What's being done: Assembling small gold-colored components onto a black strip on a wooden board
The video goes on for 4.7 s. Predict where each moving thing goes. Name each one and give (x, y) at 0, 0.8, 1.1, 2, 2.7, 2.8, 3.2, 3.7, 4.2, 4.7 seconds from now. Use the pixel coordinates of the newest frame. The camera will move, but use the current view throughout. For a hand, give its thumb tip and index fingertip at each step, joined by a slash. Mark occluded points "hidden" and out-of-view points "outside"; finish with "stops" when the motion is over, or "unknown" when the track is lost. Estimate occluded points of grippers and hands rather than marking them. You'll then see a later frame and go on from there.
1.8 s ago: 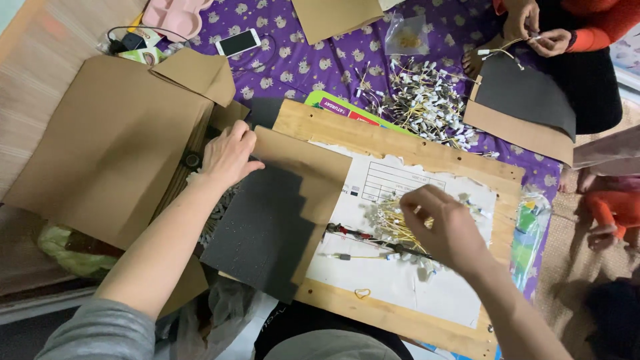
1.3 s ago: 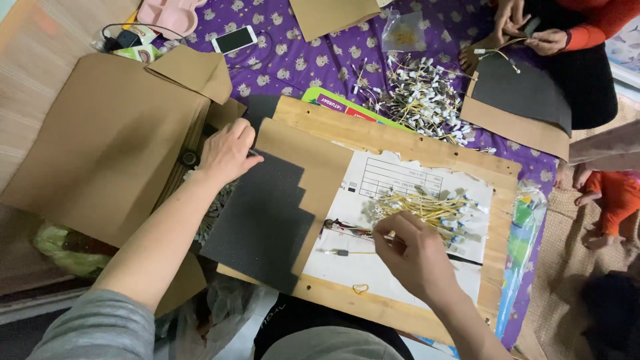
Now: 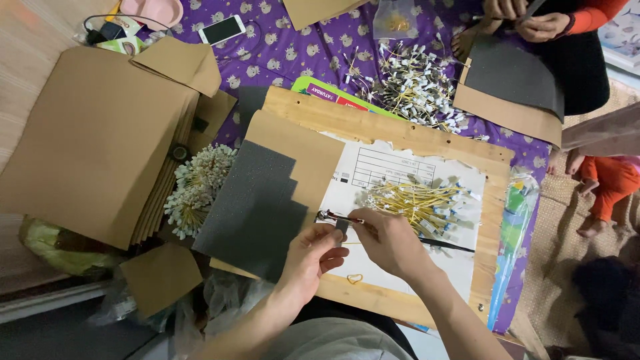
yellow wire with white connectors: (345, 219) (345, 221) (353, 218) (367, 233) (371, 260) (369, 263) (361, 259) stops
small black foam square: (341, 227) (335, 224) (341, 219) (359, 230) (366, 257) (360, 256) (341, 253) stops
yellow wire with white connectors: hidden hidden hidden hidden hidden hidden hidden hidden (423, 179) (366, 207)
small black foam square: hidden hidden hidden hidden hidden hidden hidden hidden (279, 172) (291, 163)
left hand: (339, 235)/(334, 234) (348, 216)/(347, 232) (331, 235)/(352, 266) (357, 238)/(366, 207) (379, 271)/(391, 246) (374, 273)/(383, 262) (331, 246)/(335, 237) (288, 176)/(300, 161) (283, 181)/(288, 165) (294, 173)/(281, 169)
right hand: (358, 225)/(349, 220) (356, 228)/(351, 222) (362, 215)/(359, 216) (382, 242)/(382, 245) (383, 259)/(384, 274) (377, 266)/(373, 276) (435, 191)/(421, 186) (405, 188)/(405, 186) (434, 175)/(431, 177) (377, 212)/(373, 208)

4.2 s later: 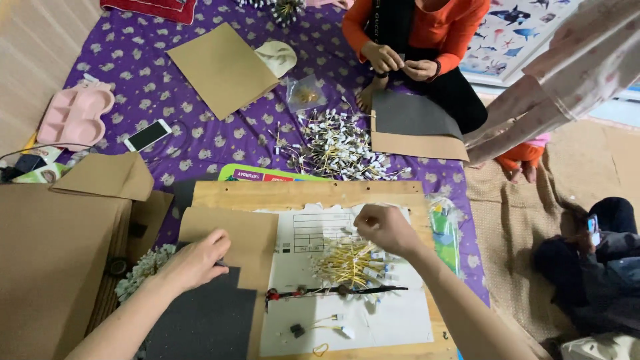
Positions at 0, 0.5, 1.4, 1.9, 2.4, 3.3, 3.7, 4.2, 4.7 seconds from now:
yellow wire with white connectors: (352, 232) (302, 279) (289, 293) (290, 293) (294, 296) (309, 299) (307, 300) (315, 299) (317, 316)
small black foam square: (220, 263) (226, 254) (289, 305) (289, 298) (289, 302) (302, 299) (302, 301) (309, 296) (314, 315)
left hand: (226, 270)/(228, 253) (229, 264)/(215, 264) (286, 314)/(284, 315) (283, 306)/(283, 309) (281, 312)/(296, 328) (303, 314)/(307, 284) (311, 310)/(312, 284) (280, 281)/(305, 265) (311, 333)/(319, 286)
right hand: (359, 227)/(358, 228) (310, 282)/(307, 279) (300, 299)/(291, 296) (302, 298)/(290, 294) (300, 296)/(300, 298) (320, 312)/(318, 313) (324, 309)/(322, 315) (330, 313)/(327, 317) (331, 313)/(337, 327)

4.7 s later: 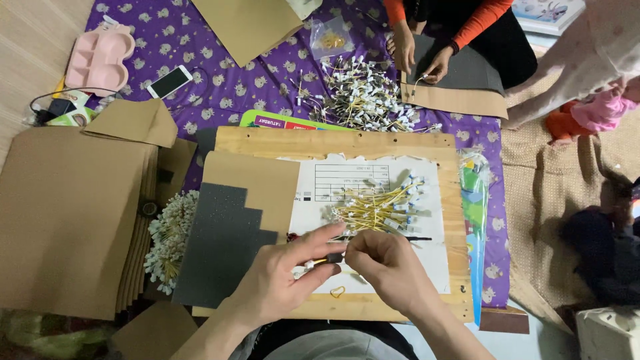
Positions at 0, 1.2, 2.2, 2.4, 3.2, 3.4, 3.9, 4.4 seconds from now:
small black foam square: (334, 258) (306, 266) (306, 266) (306, 266) hidden hidden hidden hidden
yellow wire with white connectors: hidden (370, 194) (346, 206) (310, 231) (308, 239) (309, 240) (310, 241) (321, 247)
small black foam square: hidden (240, 205) (248, 202) (248, 217) (306, 246) (306, 245) (307, 245) (317, 248)
left hand: (332, 272)/(342, 228) (238, 218)/(243, 200) (247, 212)/(234, 206) (247, 223)/(235, 203) (300, 253)/(299, 255) (302, 250)/(301, 252) (296, 251)/(309, 269) (292, 233)/(320, 240)
right hand: (352, 257)/(358, 270) (375, 181)/(371, 183) (354, 209)/(350, 204) (313, 237)/(313, 231) (316, 244)/(312, 241) (317, 244)/(313, 242) (316, 242)/(316, 244) (330, 256)/(329, 249)

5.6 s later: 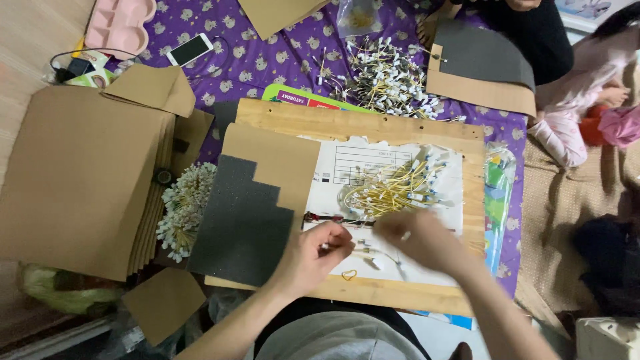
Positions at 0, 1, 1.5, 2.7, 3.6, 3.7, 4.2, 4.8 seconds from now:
yellow wire with white connectors: hidden (378, 190) (317, 218) (327, 218) (345, 226) (343, 224) (341, 225) (343, 244)
small black foam square: hidden (249, 176) (261, 179) (324, 224) (341, 228) (337, 224) (336, 223) (340, 244)
left hand: (348, 251)/(351, 243) (250, 185)/(251, 174) (261, 187)/(252, 182) (328, 222)/(325, 227) (335, 225)/(348, 219) (342, 238)/(347, 212) (310, 204)/(329, 190) (343, 255)/(350, 215)
right hand: (381, 234)/(380, 234) (382, 193)/(379, 179) (319, 220)/(318, 219) (338, 224)/(325, 221) (349, 231)/(347, 224) (351, 230)/(348, 224) (353, 234)/(348, 239) (350, 241)/(354, 253)

